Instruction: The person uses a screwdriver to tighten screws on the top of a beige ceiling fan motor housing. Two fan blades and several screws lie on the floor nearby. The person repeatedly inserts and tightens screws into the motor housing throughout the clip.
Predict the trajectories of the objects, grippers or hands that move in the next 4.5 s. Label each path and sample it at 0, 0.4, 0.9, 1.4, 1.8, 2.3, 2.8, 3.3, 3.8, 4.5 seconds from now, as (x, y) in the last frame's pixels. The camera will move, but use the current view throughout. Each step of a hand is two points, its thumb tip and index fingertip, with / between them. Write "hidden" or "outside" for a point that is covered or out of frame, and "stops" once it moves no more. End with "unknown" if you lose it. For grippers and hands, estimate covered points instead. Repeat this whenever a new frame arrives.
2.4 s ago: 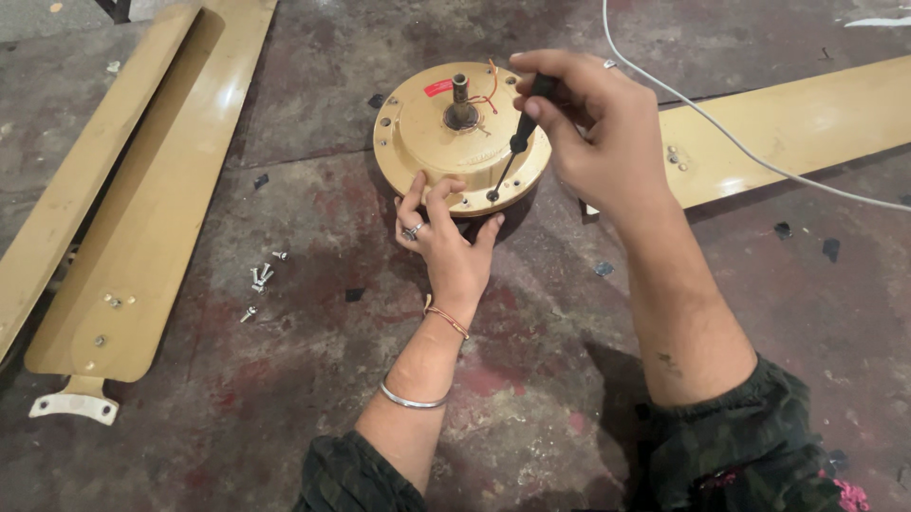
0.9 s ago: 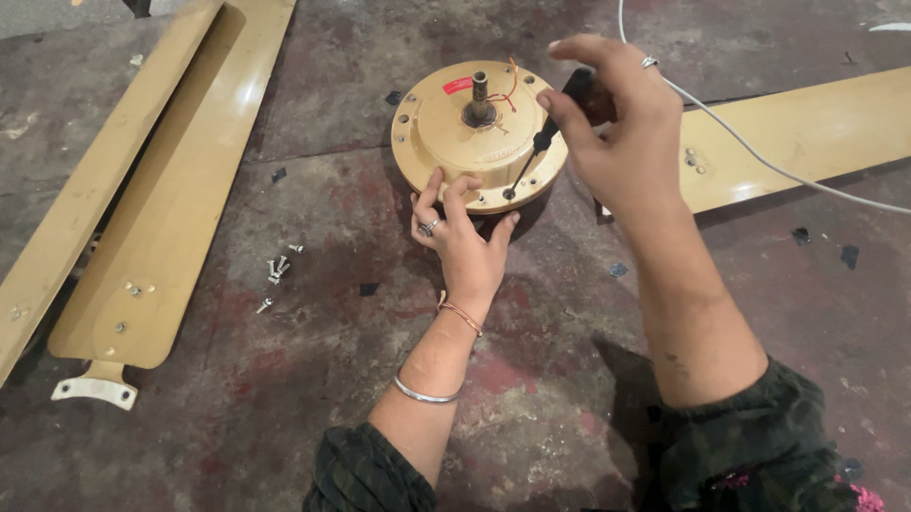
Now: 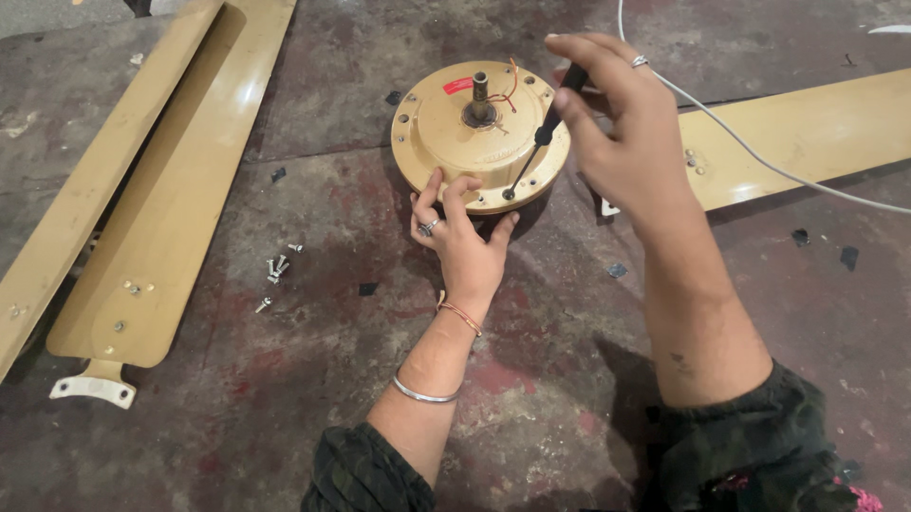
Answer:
right hand: (552, 99)/(559, 49) (543, 98)/(559, 54) (550, 102)/(557, 54) (543, 110)/(533, 62) (539, 110)/(534, 59) (549, 101)/(543, 51) (536, 103)/(555, 57) (552, 108)/(550, 63) (553, 97)/(555, 50) (562, 92)/(573, 53)

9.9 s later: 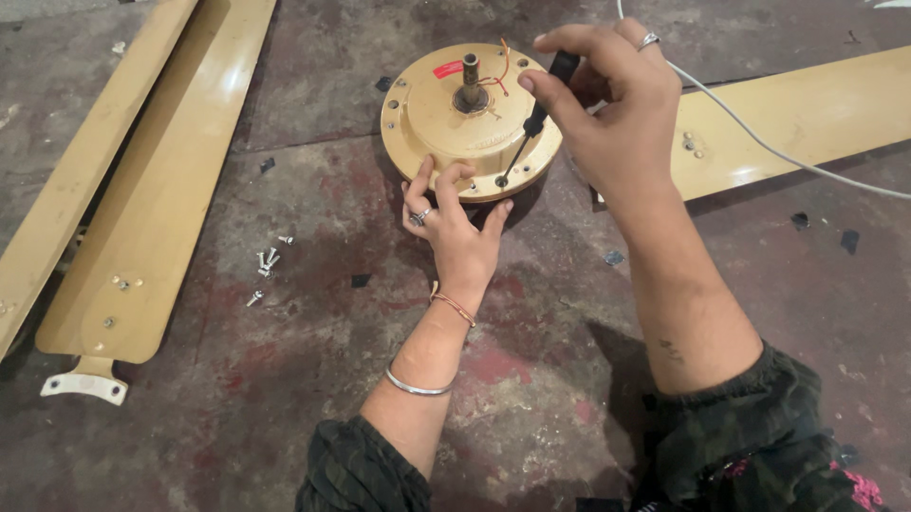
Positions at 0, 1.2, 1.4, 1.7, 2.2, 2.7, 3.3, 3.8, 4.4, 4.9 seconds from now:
right hand: (533, 85)/(555, 51) (559, 75)/(550, 42) (545, 65)/(551, 34) (551, 86)/(540, 49) (535, 80)/(532, 31) (538, 73)/(530, 37) (539, 79)/(547, 37) (531, 85)/(535, 24) (538, 80)/(543, 45) (552, 72)/(545, 37)

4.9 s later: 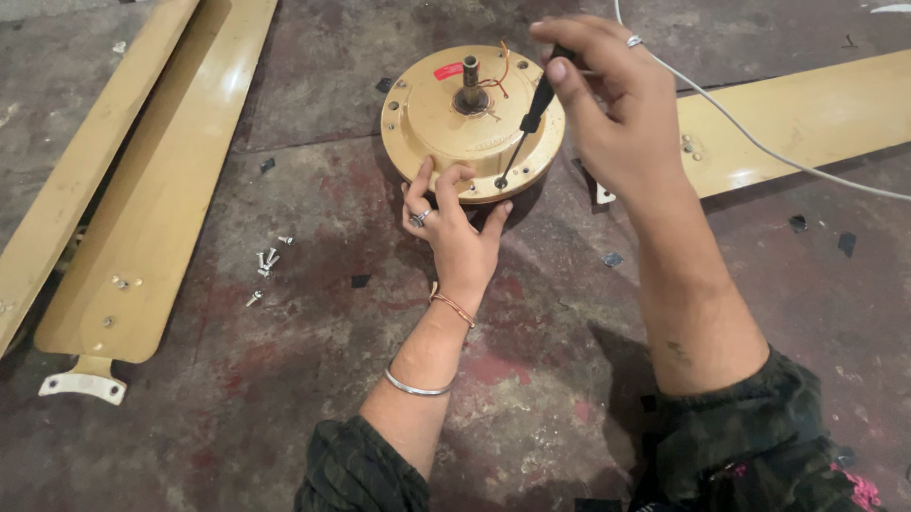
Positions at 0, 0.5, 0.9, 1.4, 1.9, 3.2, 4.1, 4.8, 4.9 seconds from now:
black-handled screwdriver: (532, 117) (532, 113) (535, 120) (491, 136) (446, 189) (511, 122) (508, 108) (528, 127) (531, 124)
left hand: (506, 208)/(466, 172) (507, 208)/(466, 172) (506, 210)/(467, 172) (514, 204)/(483, 158) (488, 189)/(482, 180) (524, 153)/(518, 108) (521, 153)/(488, 92) (506, 149)/(488, 95) (522, 160)/(495, 99)
right hand: (554, 73)/(547, 39) (549, 71)/(549, 36) (535, 69)/(547, 42) (486, 134)/(469, 107) (422, 206)/(430, 175) (510, 132)/(493, 92) (505, 119)/(530, 81) (520, 121)/(528, 79) (514, 112)/(545, 81)

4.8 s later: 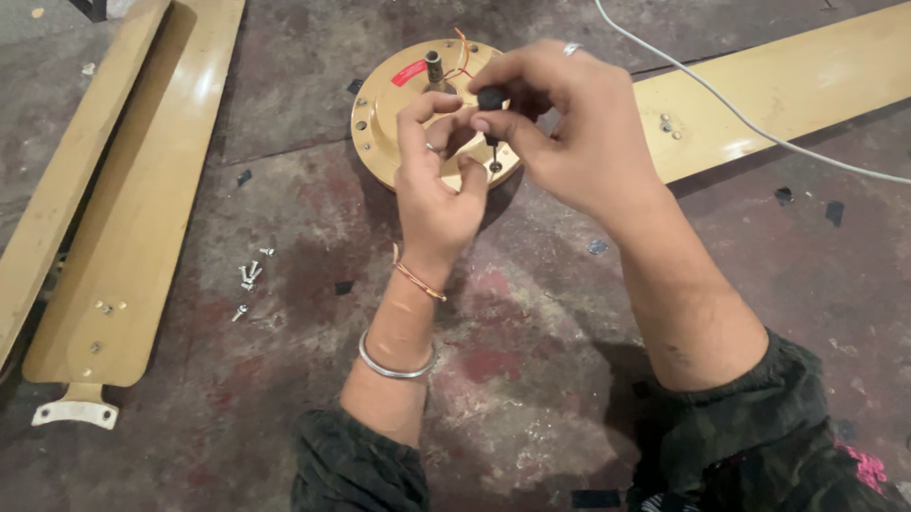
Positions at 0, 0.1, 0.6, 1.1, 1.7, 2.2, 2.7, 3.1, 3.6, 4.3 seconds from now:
black-handled screwdriver: (491, 125) (494, 122) (496, 114) (496, 126) (502, 122) (507, 123) (502, 127) (496, 138) (505, 129) (510, 125)
left hand: (474, 147)/(449, 95) (491, 158)/(455, 99) (490, 143)/(460, 89) (504, 153)/(460, 91) (511, 157)/(466, 82) (504, 165)/(468, 85) (493, 152)/(464, 87) (511, 161)/(473, 100) (497, 161)/(471, 78) (501, 156)/(478, 77)
right hand: (481, 120)/(483, 76) (475, 111)/(502, 78) (495, 119)/(490, 54) (462, 130)/(507, 99) (480, 136)/(505, 92) (488, 128)/(496, 90) (495, 132)/(473, 95) (464, 155)/(513, 120) (499, 119)/(500, 82) (495, 130)/(509, 93)

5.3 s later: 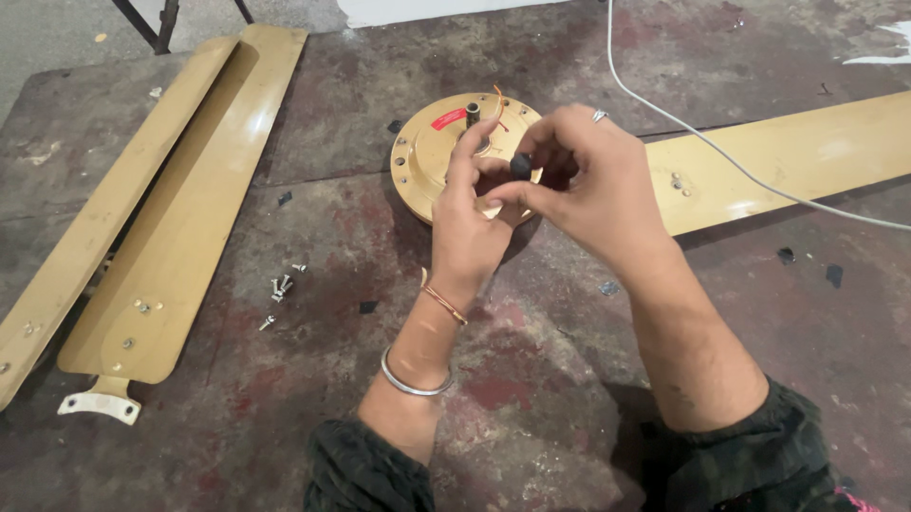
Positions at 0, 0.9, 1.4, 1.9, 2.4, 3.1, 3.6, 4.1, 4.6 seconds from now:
left hand: (528, 195)/(491, 117) (526, 197)/(511, 114) (515, 204)/(500, 112) (515, 194)/(498, 115) (537, 200)/(503, 126) (530, 198)/(505, 124) (543, 199)/(496, 109) (528, 196)/(499, 110) (521, 198)/(502, 115)
right hand: (496, 194)/(533, 152) (530, 164)/(529, 138) (537, 183)/(528, 139) (522, 186)/(527, 144) (503, 175)/(552, 151) (501, 190)/(543, 158) (519, 169)/(540, 136) (536, 177)/(531, 146) (542, 182)/(529, 146)

